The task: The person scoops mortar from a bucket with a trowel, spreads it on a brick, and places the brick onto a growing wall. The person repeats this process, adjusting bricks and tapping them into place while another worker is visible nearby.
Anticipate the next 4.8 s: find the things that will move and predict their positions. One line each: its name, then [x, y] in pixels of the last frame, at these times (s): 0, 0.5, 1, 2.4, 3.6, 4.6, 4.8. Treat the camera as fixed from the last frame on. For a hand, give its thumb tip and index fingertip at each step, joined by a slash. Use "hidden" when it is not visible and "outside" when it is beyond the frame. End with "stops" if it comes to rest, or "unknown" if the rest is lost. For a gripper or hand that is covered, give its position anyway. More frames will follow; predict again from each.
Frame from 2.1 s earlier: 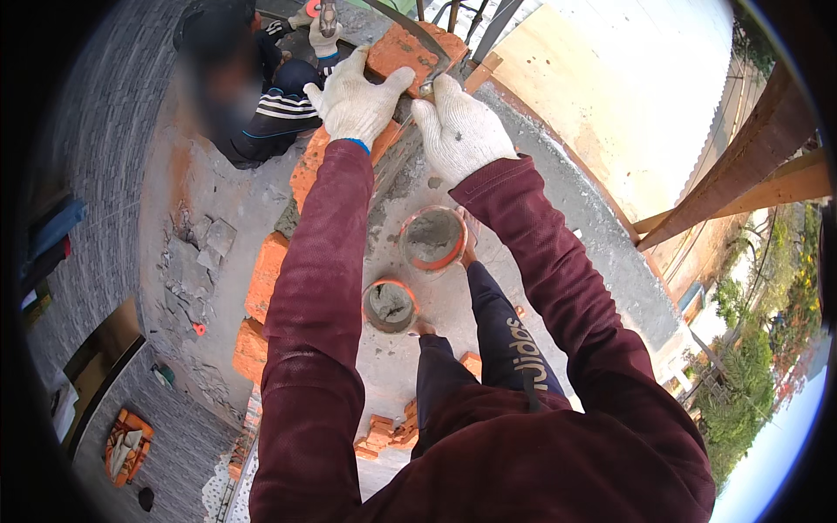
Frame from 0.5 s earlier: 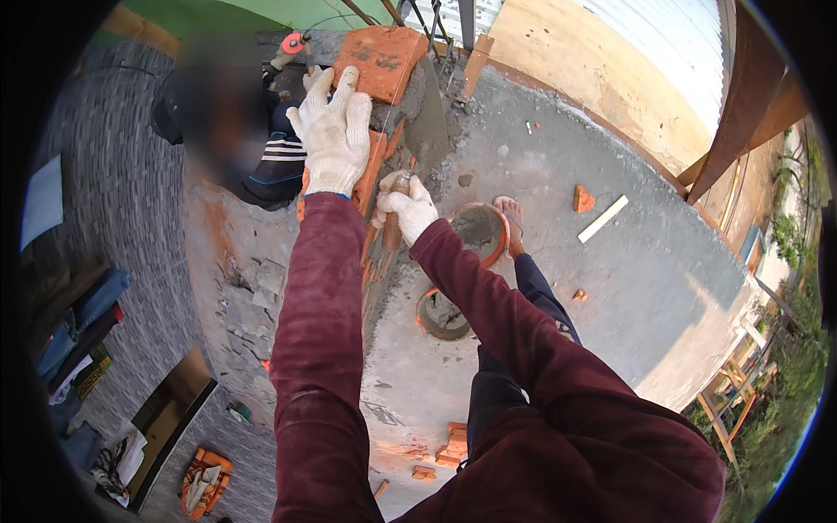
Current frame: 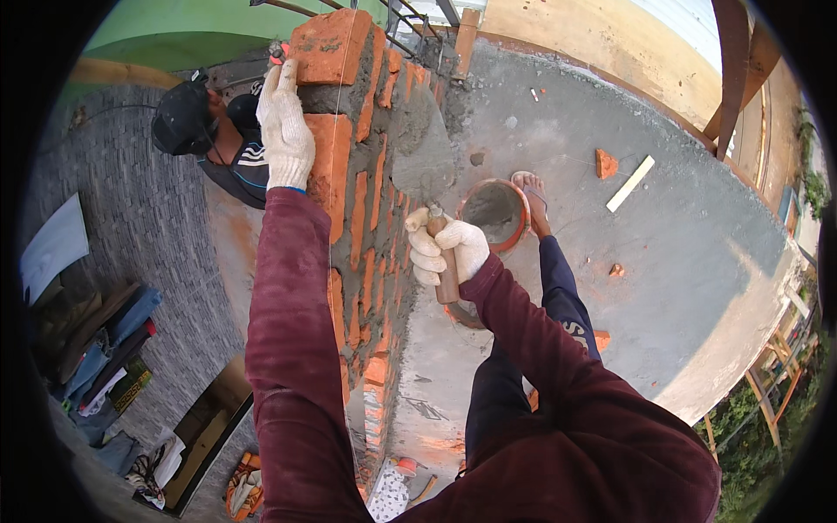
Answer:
steel trowel with wooden handle: [428, 177] [426, 180] [380, 201] [509, 218] [379, 196] [512, 219] [510, 214]
left hand: [280, 92]/[285, 63] [370, 346]/[406, 318] [479, 396]/[475, 389] [494, 385]/[484, 373] [498, 381]/[491, 372] [538, 371]/[523, 364] [529, 361]/[518, 351]
right hand: [443, 235]/[414, 221] [400, 228]/[402, 211] [402, 219]/[370, 251] [530, 255]/[526, 239] [401, 222]/[365, 246] [554, 228]/[555, 212] [609, 259]/[607, 249]

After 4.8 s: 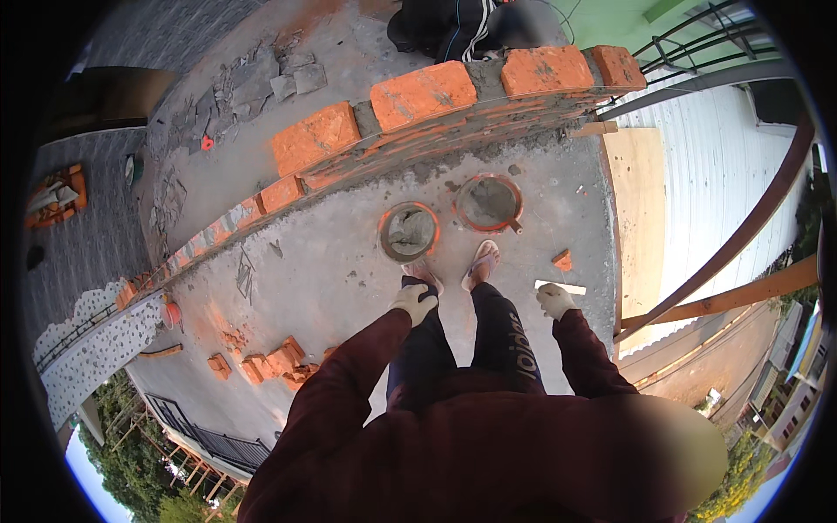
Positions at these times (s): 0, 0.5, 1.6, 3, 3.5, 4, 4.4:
left hand: [434, 298]/[425, 285] [426, 294]/[430, 281] [476, 225]/[475, 208] [602, 78]/[591, 49] stops
right hand: [537, 291]/[537, 288] [553, 314]/[552, 309] [695, 142]/[688, 138] [633, 101]/[629, 98] stops

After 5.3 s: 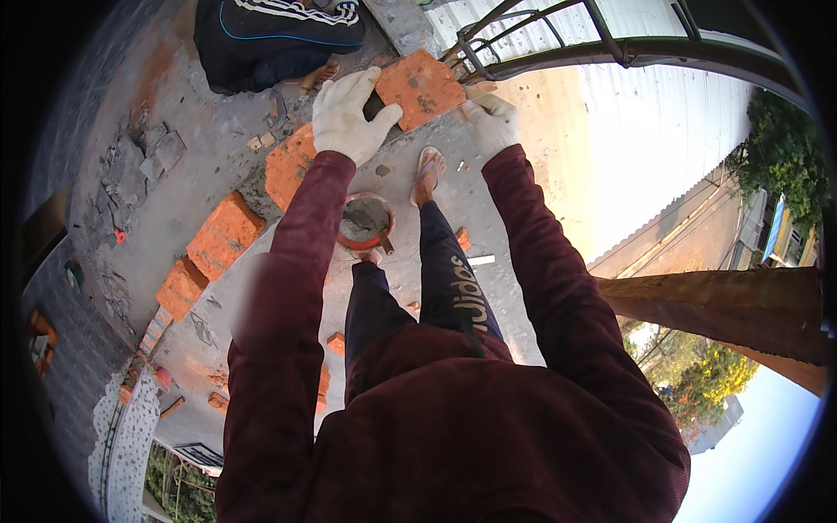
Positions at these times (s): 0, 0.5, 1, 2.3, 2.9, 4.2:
steel trowel with wooden handle: [378, 231] [378, 231] [378, 231] [371, 230] [375, 241] [280, 152]
left hand: [395, 107]/[376, 69] [397, 107]/[378, 67] [399, 110]/[381, 67] [391, 343]/[373, 320] [382, 321]/[373, 304] [372, 238]/[352, 201]
right hand: [464, 103]/[461, 99] [465, 102]/[459, 98] [467, 102]/[460, 95] [389, 250]/[397, 233] [452, 291]/[430, 254] [337, 182]/[301, 143]

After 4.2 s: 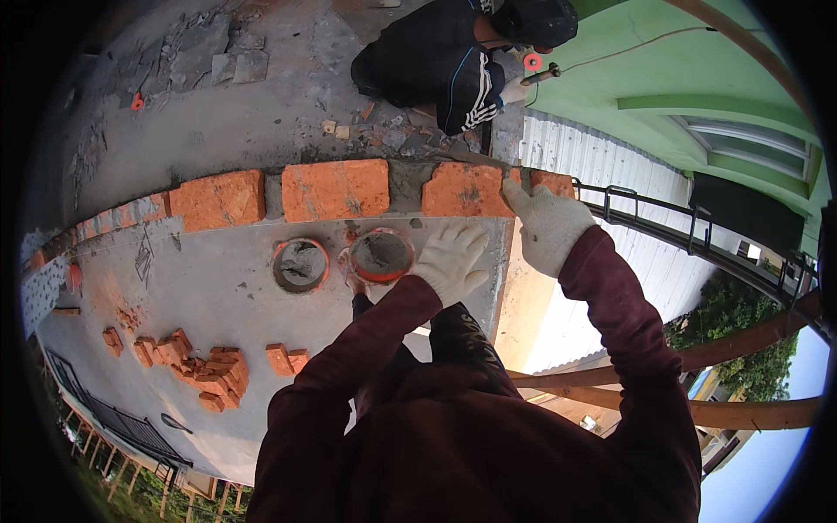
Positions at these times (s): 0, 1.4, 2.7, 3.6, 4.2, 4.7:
steel trowel with wooden handle: [514, 180] [418, 284] [424, 278] stops
thin white guide string: [392, 217] [392, 217] [392, 217] [392, 217] [468, 211] [467, 223]
left hand: [478, 275]/[480, 239] [298, 360]/[298, 353] [479, 329]/[482, 310] [550, 266]/[551, 253] [574, 249]/[584, 223] [576, 233]/[575, 222]
right hand: [525, 226]/[510, 182] [434, 306]/[437, 288] [632, 231]/[626, 228] [632, 225]/[629, 225] [623, 213]/[623, 211] [646, 230]/[640, 222]

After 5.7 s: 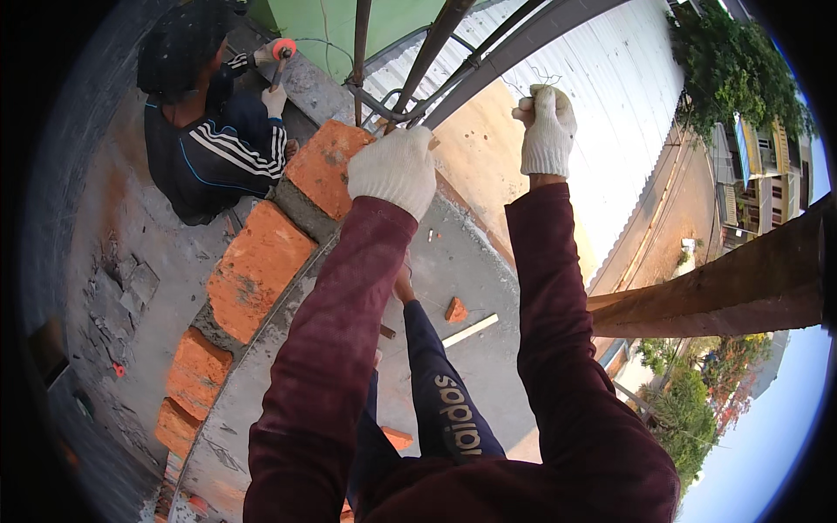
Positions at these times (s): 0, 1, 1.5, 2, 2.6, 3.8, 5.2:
thin white guide string: [301, 277] [459, 72] [481, 77] [485, 58] [448, 61] [476, 61] [466, 72]
left hand: [427, 149]/[421, 141] [461, 83]/[461, 87] [499, 66]/[500, 62] [516, 41]/[513, 50] [481, 66]/[469, 71] [501, 93]/[479, 90] [482, 90]/[469, 97]
right hand: [545, 88]/[530, 88] [478, 90]/[461, 85] [519, 49]/[507, 52] [526, 35]/[505, 34] [508, 35]/[484, 33] [535, 29]/[505, 24] [520, 40]/[506, 32]

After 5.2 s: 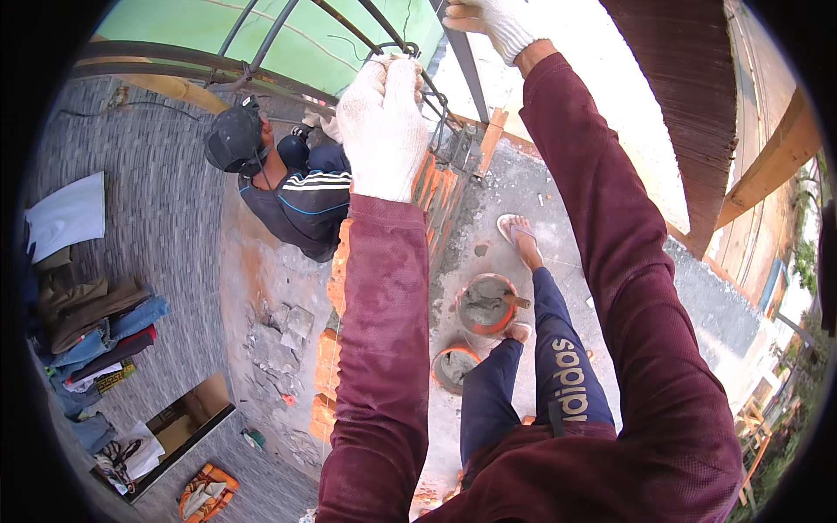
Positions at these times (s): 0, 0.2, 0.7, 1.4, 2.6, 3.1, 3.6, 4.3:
thin white guide string: [435, 46] [447, 40] [384, 211] [357, 208] [373, 224] [368, 333] stops
left hand: [404, 64]/[413, 71] [445, 56]/[440, 60] [484, 19]/[454, 0] outside outside [501, 254]/[506, 209] [452, 435]/[448, 422] [586, 431]/[581, 424]
right hand: outside [443, 17]/[442, 4] outside outside outside outside [569, 56]/[565, 61] [502, 248]/[508, 246]

